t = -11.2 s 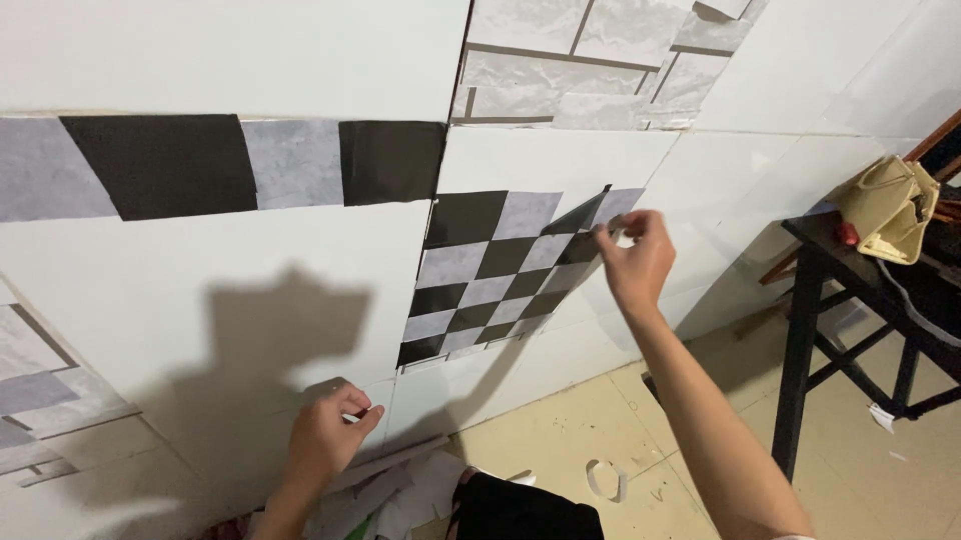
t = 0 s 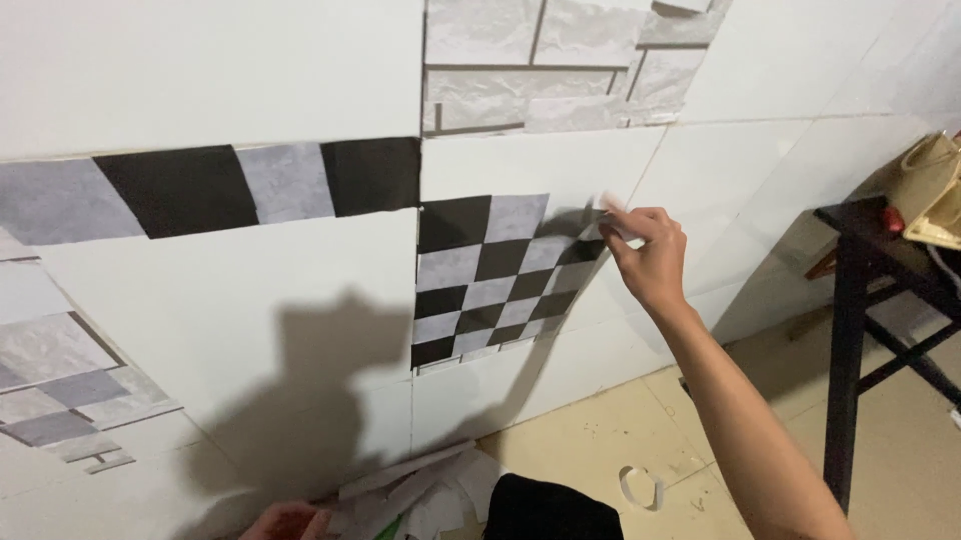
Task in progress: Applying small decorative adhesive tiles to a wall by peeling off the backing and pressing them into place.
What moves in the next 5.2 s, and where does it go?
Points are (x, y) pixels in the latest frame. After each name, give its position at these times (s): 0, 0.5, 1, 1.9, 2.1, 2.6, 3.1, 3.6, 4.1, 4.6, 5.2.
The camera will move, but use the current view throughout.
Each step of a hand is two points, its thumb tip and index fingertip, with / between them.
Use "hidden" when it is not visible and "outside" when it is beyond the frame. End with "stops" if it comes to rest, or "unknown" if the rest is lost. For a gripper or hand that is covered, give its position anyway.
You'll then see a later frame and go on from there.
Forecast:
black square adhesive tile: (568, 224) (568, 224) (585, 228) (586, 217) (586, 219) (584, 213) (587, 218) (571, 245) stops
gray marbled square adhesive tile: (602, 220) (621, 235) (634, 237) (607, 254) (608, 260) (599, 289) (547, 366) (492, 446) (364, 409) (362, 255) (377, 246)
right hand: (603, 228)/(612, 195) (603, 230)/(614, 227) (612, 229)/(614, 226) (595, 272)/(595, 278) (598, 279)/(594, 281) (585, 314)/(580, 310) (501, 450)/(501, 427) (488, 464)/(489, 439) (399, 423)/(411, 359) (390, 270)/(394, 261) (417, 248)/(416, 252)

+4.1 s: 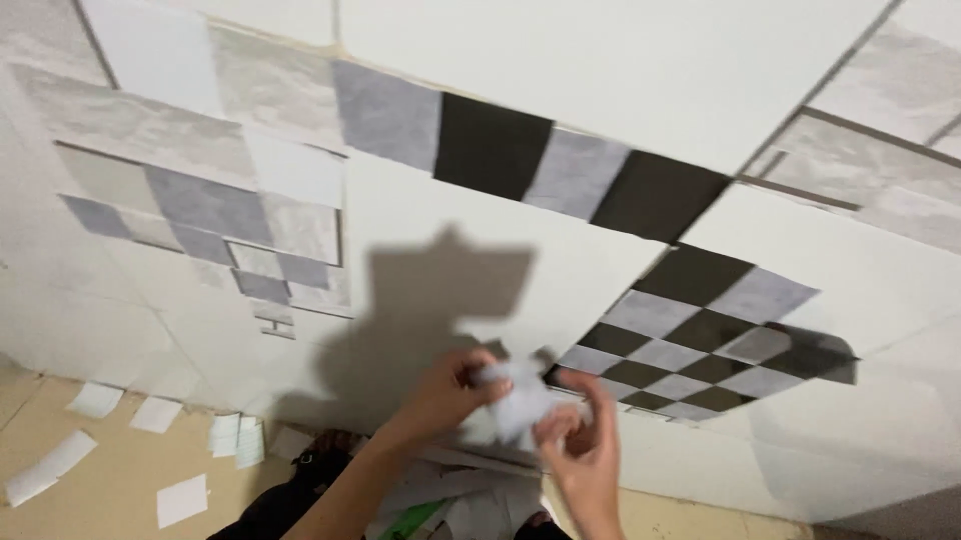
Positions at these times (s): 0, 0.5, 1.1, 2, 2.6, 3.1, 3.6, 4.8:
gray marbled square adhesive tile: (518, 402) (606, 258) (624, 256) (628, 248) (628, 248) (626, 247) (621, 250) (617, 247)
left hand: (511, 386)/(497, 388) (577, 263)/(570, 253) (591, 252)/(578, 251) (597, 238)/(584, 255) (599, 235)/(585, 253) (601, 233)/(580, 253) (565, 265)/(529, 293) (496, 414)/(465, 406)
right hand: (534, 431)/(573, 377) (609, 285)/(617, 278) (647, 276)/(643, 279) (656, 259)/(645, 279) (666, 243)/(643, 284) (663, 239)/(646, 302) (620, 283)/(619, 322) (605, 310)/(632, 281)

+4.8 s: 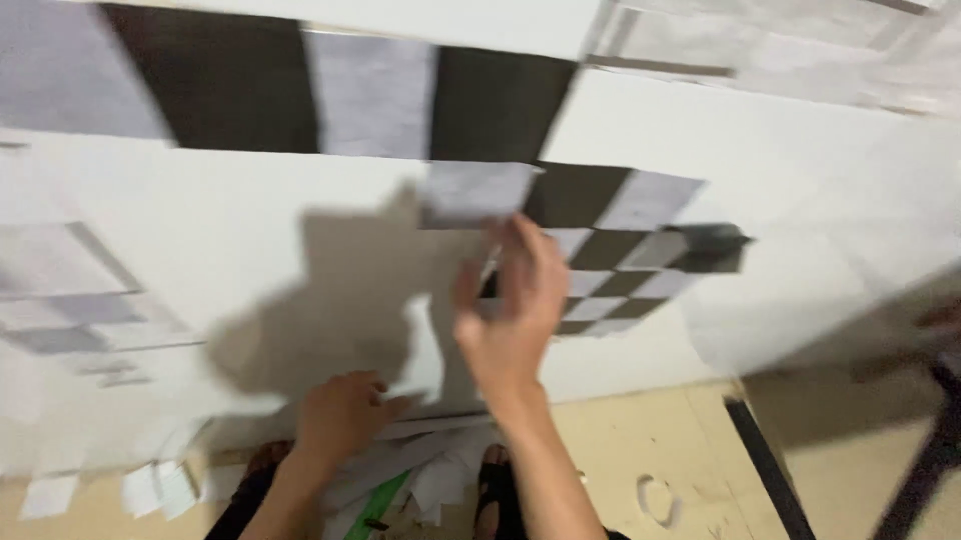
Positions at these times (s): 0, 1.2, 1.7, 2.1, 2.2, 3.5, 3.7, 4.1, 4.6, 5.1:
black square adhesive tile: (707, 247) (707, 240) (706, 254) (701, 247) (702, 248) (654, 279) (659, 280) (665, 270) (676, 273) (676, 278)
left hand: (415, 399)/(384, 398) (421, 404)/(399, 396) (423, 405)/(398, 396) (418, 405)/(395, 395) (417, 406)/(395, 395) (639, 268)/(627, 268) (656, 263)/(637, 266) (672, 263)/(647, 266) (683, 261)/(663, 266) (660, 264)/(657, 267)
right hand: (483, 268)/(502, 228) (710, 245)/(713, 255) (708, 261)/(712, 272) (717, 253)/(718, 253) (716, 253)/(718, 255) (697, 280)/(681, 267) (684, 277)/(691, 275) (692, 272)/(701, 264) (689, 263)/(694, 256) (717, 267)/(726, 261)

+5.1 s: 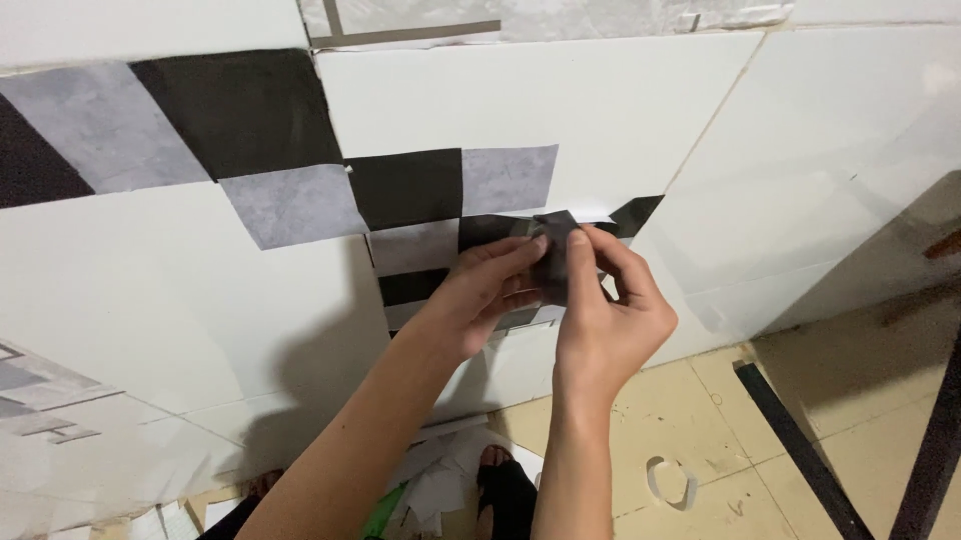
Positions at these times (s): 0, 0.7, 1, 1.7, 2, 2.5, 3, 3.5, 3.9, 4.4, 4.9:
black square adhesive tile: (556, 255) (354, 304) (197, 313) (220, 310) (225, 270) (193, 245) (184, 230) (170, 234) stops
left hand: (543, 242)/(552, 245) (324, 294)/(315, 244) (173, 318)/(179, 287) (155, 331)/(166, 289) (153, 273)/(137, 241) (130, 247)/(121, 234) (106, 221)/(100, 228) (101, 222)/(96, 242) (99, 220)/(94, 241) (91, 217)/(88, 241) (84, 215)/(95, 238)
right hand: (575, 238)/(582, 230) (512, 297)/(510, 257) (283, 380)/(277, 301) (263, 300)/(271, 275) (289, 257)/(299, 219) (250, 227)/(260, 232) (250, 208)/(257, 219) (229, 197)/(243, 233) (229, 196)/(242, 233) (219, 179)/(241, 252) (223, 180)/(241, 245)

